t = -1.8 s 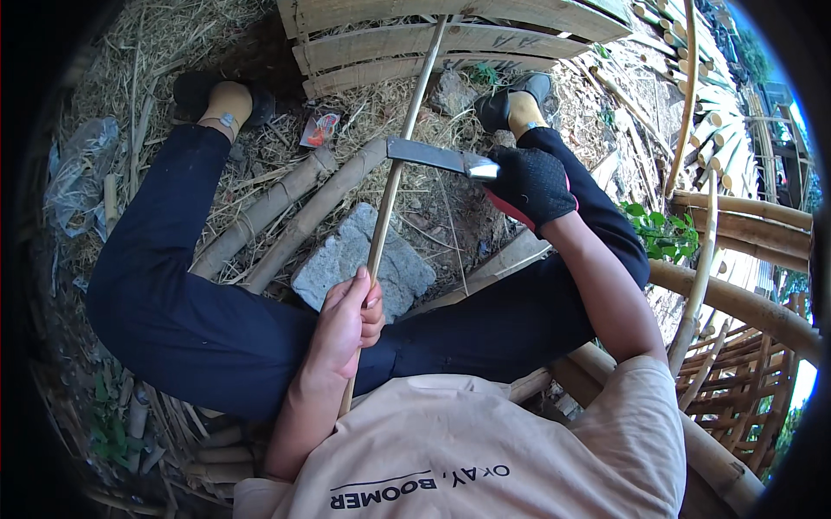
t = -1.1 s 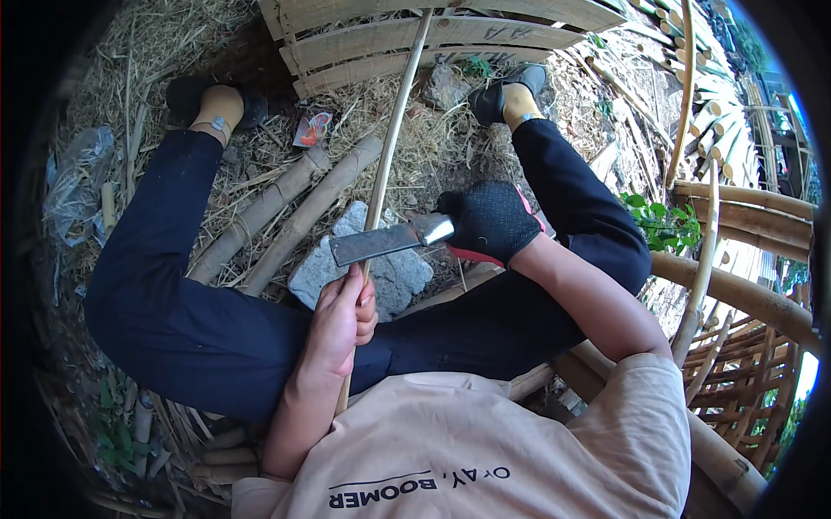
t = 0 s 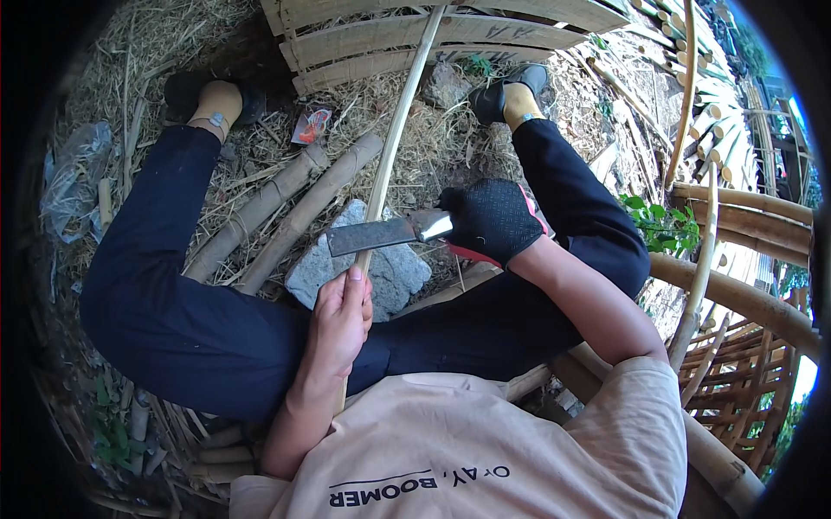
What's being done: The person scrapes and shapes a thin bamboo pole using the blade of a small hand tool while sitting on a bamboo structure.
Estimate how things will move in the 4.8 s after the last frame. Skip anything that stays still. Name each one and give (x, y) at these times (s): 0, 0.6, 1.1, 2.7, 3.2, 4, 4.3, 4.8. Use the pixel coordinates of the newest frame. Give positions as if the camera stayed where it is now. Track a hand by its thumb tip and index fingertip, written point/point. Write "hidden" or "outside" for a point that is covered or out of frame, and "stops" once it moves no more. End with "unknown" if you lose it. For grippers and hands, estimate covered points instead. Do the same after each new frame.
flat-bladed metal knife: (397, 231) (410, 234) (403, 234) (403, 219) (449, 139) (403, 233) (406, 230) (422, 183)
right hand: (457, 227)/(451, 218) (453, 234)/(453, 215) (456, 223)/(455, 211) (446, 222)/(446, 207) (481, 166)/(483, 158) (452, 228)/(450, 213) (451, 224)/(450, 208) (458, 198)/(465, 183)

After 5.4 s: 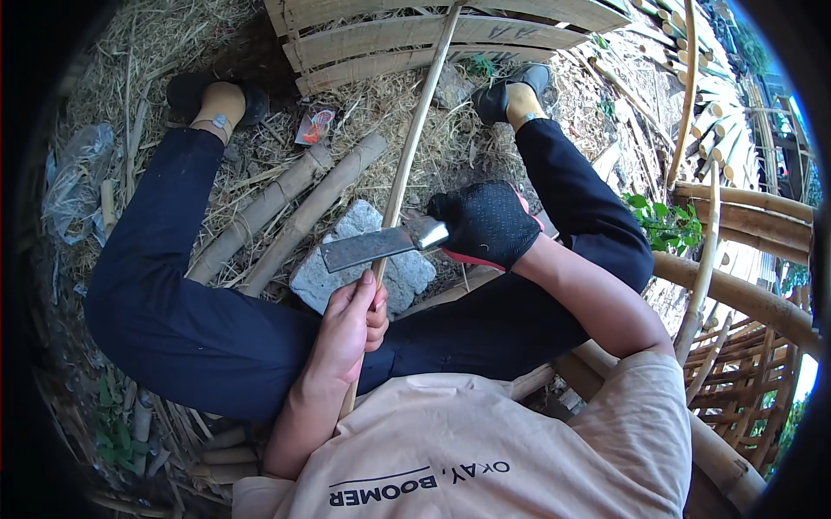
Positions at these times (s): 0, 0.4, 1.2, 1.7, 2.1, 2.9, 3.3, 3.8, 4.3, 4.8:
flat-bladed metal knife: (395, 241) (437, 152) (402, 232) (460, 127) (411, 201) (403, 217) (402, 212) (443, 138) (398, 225) (448, 140)
right hand: (444, 233)/(442, 220) (475, 170)/(480, 165) (452, 233)/(449, 209) (494, 156)/(500, 150) (447, 213)/(455, 199) (442, 218)/(447, 201) (447, 213)/(449, 201) (475, 164)/(482, 157) (438, 224)/(441, 207) (479, 164)/(484, 157)

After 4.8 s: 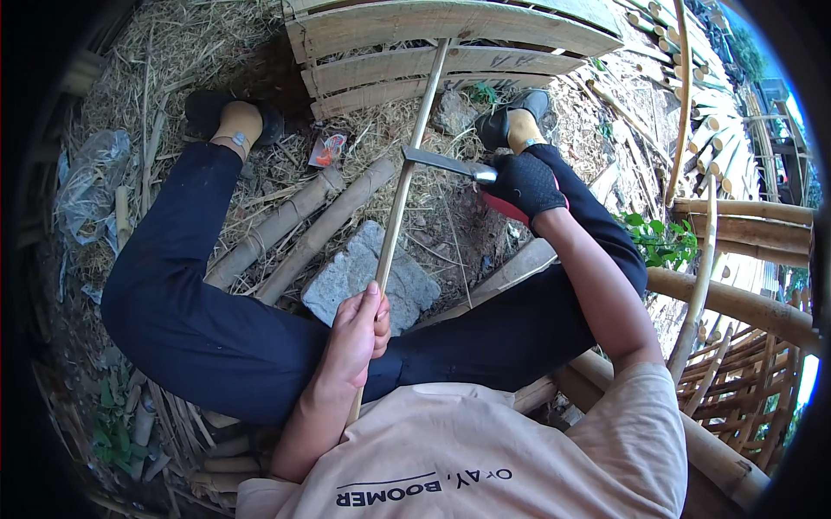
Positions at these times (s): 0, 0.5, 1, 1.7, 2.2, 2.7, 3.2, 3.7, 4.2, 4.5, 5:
flat-bladed metal knife: (456, 166) (414, 240) (428, 231) (474, 169) (419, 236) (446, 175) (407, 244) (445, 170) (412, 232) (410, 233) (458, 164)
right hand: (484, 189)/(489, 183) (447, 250)/(451, 233) (462, 233)/(460, 216) (485, 193)/(497, 187) (456, 235)/(459, 222) (474, 192)/(482, 185) (446, 250)/(453, 231) (481, 194)/(485, 189) (448, 241)/(453, 231) (453, 237)/(455, 228) (483, 189)/(493, 183)

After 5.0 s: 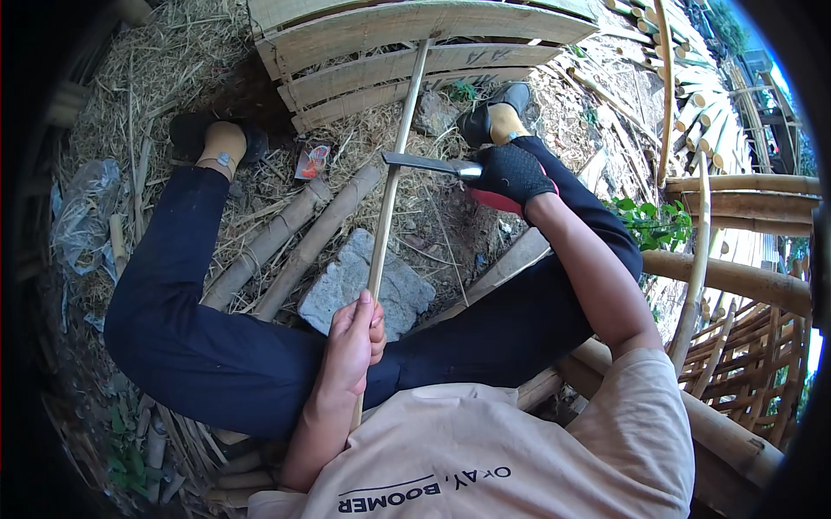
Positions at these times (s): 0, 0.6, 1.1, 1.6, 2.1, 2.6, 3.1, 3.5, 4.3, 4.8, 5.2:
flat-bladed metal knife: (439, 165) (398, 243) (426, 187) (420, 201) (433, 163) (406, 200) (400, 206) (429, 164) (408, 212) (432, 162) (416, 185)
right hand: (466, 187)/(476, 180) (434, 251)/(439, 234) (456, 204)/(460, 193) (449, 214)/(456, 201) (461, 187)/(467, 180) (438, 215)/(446, 200) (447, 215)/(448, 208) (462, 180)/(467, 171) (442, 217)/(449, 206) (466, 172)/(475, 170) (439, 202)/(452, 191)

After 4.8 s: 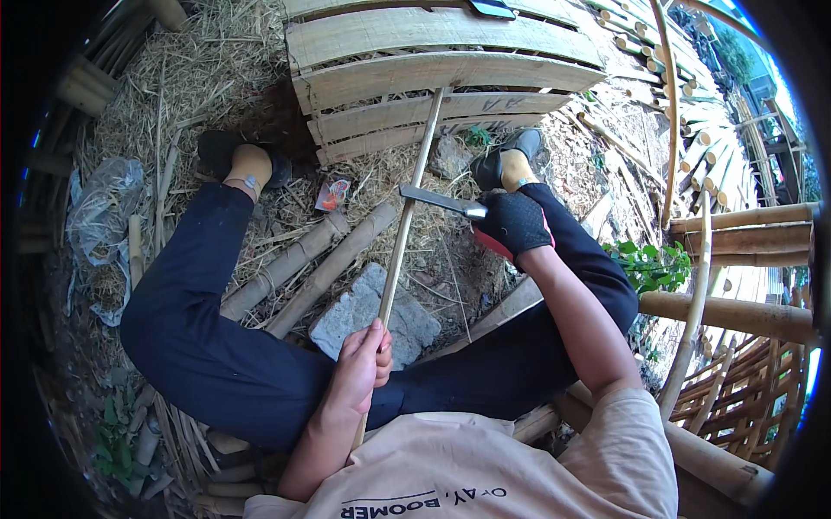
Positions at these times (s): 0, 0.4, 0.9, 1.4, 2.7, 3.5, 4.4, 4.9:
flat-bladed metal knife: (449, 204) (433, 225) (434, 228) (477, 188) (482, 192) (420, 290) stops
right hand: (480, 215)/(489, 213) (453, 243)/(466, 233) (462, 239)/(469, 229) (490, 210)/(503, 206) (489, 212)/(500, 209) (452, 285)/(449, 271) (446, 290)/(447, 273) (453, 276)/(451, 262)

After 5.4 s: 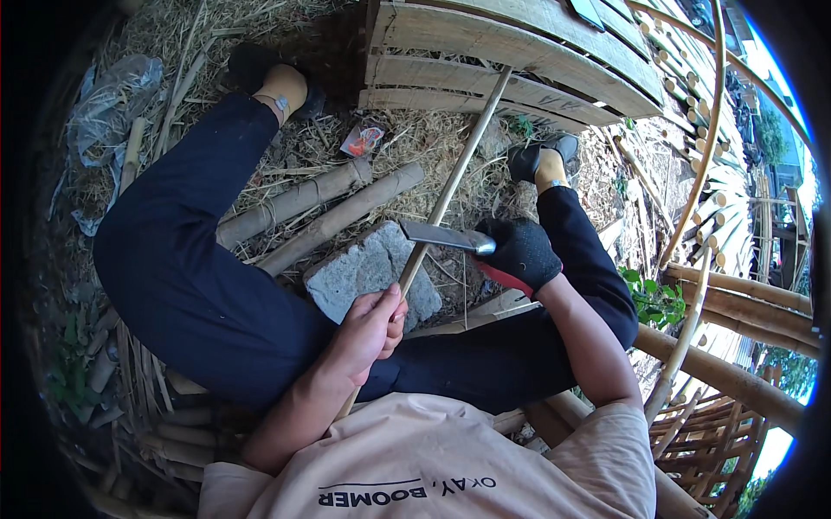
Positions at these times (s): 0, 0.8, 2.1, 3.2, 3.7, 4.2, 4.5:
flat-bladed metal knife: (454, 239) (448, 254) (445, 253) (453, 222) (456, 233) (494, 186) (475, 209)
right hand: (475, 251)/(483, 238) (475, 253)/(472, 231) (479, 249)/(476, 230) (488, 234)/(492, 226) (477, 243)/(483, 230) (509, 211)/(515, 205) (490, 228)/(499, 217)

